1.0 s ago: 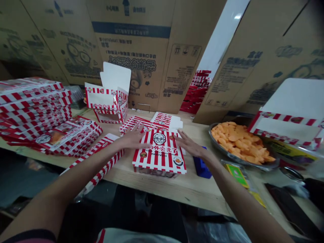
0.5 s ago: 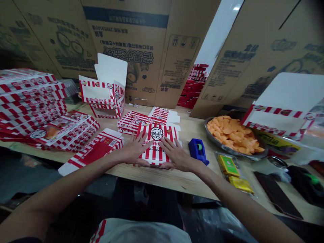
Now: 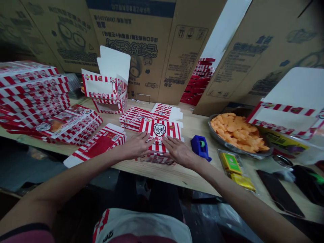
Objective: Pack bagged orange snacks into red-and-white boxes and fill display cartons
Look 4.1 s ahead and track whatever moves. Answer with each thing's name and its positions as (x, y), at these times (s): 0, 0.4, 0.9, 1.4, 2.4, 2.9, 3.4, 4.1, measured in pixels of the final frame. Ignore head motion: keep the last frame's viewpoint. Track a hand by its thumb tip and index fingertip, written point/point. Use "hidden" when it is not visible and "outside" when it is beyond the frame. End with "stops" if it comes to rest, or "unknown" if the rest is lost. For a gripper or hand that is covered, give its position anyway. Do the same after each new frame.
left hand: (150, 152)/(154, 140) (149, 157)/(155, 141) (150, 156)/(153, 141) (150, 157)/(155, 143) (143, 157)/(148, 140) (143, 156)/(149, 143) (145, 155)/(151, 143) (156, 151)/(157, 143)
right hand: (164, 154)/(161, 141) (165, 155)/(161, 142) (166, 155)/(161, 143) (168, 155)/(161, 144) (142, 157)/(141, 154) (183, 158)/(177, 147) (176, 161)/(174, 151) (180, 151)/(176, 144)

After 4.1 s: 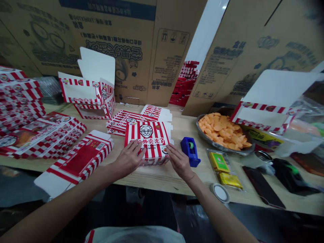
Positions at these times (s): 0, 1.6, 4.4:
left hand: (144, 157)/(145, 149) (138, 160)/(143, 153) unknown

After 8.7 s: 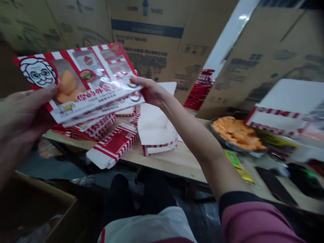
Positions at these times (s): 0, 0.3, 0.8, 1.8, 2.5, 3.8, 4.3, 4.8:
red-and-white striped display carton: (158, 132) (158, 132) (158, 132) (158, 132) (158, 132) (163, 118) (165, 127) (165, 127)
stack of red-and-white snack boxes: (84, 84) (181, 167) (175, 157) (173, 159) (158, 104) hidden hidden hidden
stack of red-and-white snack boxes: hidden (66, 104) (66, 104) (66, 104) (66, 104) (66, 104) (68, 103) (57, 100)
left hand: (59, 91)/(66, 89) (171, 188)/(155, 154) (168, 168)/(159, 143) (166, 170)/(164, 147) (137, 139)/(150, 148) (138, 133)/(150, 130) (34, 88)/(53, 99) (34, 93)/(44, 106)
right hand: (148, 87)/(139, 94) (219, 181)/(203, 150) (192, 175)/(185, 164) (186, 176)/(173, 145) (168, 115)/(166, 90) unknown

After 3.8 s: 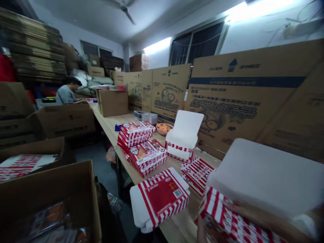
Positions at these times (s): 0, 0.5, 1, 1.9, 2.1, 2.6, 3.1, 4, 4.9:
red-and-white striped display carton: (253, 209) (258, 232) (258, 232) (258, 232) (258, 232) (258, 232) (258, 232) (263, 241) (256, 240)
stack of red-and-white snack boxes: hidden hidden hidden (237, 220) (237, 220) (237, 220) (237, 220) (257, 241) outside
stack of red-and-white snack boxes: (137, 132) (139, 132) (134, 128) outside outside outside hidden (261, 191) (263, 201)
left hand: (193, 203)/(213, 205) (128, 121)/(133, 128) (127, 125)/(127, 133) outside outside outside outside outside/(242, 215) outside/(247, 228)

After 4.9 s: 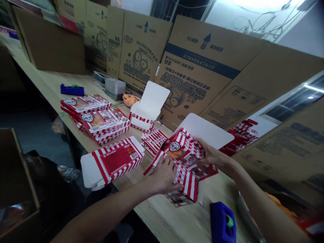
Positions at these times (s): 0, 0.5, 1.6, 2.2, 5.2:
red-and-white striped display carton: (178, 175) (179, 175) (184, 179) (186, 179) (183, 182)
stack of red-and-white snack boxes: (189, 154) (192, 154) (192, 157) (193, 158) (188, 171)
left hand: (184, 187)/(176, 170) (174, 131)/(172, 142) (179, 130)/(176, 137) (181, 134)/(179, 139) (178, 164)/(177, 147)
right hand: (197, 163)/(191, 138) (195, 166)/(193, 137) (197, 169)/(193, 141) (194, 169)/(191, 138) (199, 180)/(203, 166)

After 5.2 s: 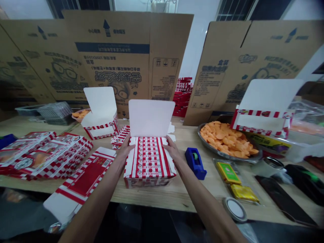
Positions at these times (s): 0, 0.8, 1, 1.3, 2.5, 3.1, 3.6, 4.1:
red-and-white striped display carton: (149, 157) (148, 163) stops
left hand: (138, 147)/(134, 134) (140, 167)/(139, 155) (141, 189)/(143, 163) (140, 181)/(143, 166) (135, 185)/(142, 171) (135, 187)/(140, 168) (132, 184)/(132, 162) (130, 186)/(129, 162)
right hand: (163, 146)/(163, 134) (160, 166)/(154, 155) (158, 189)/(153, 163) (159, 183)/(153, 164) (162, 179)/(151, 169) (150, 183)/(146, 166) (134, 188)/(129, 175) (125, 180)/(128, 181)

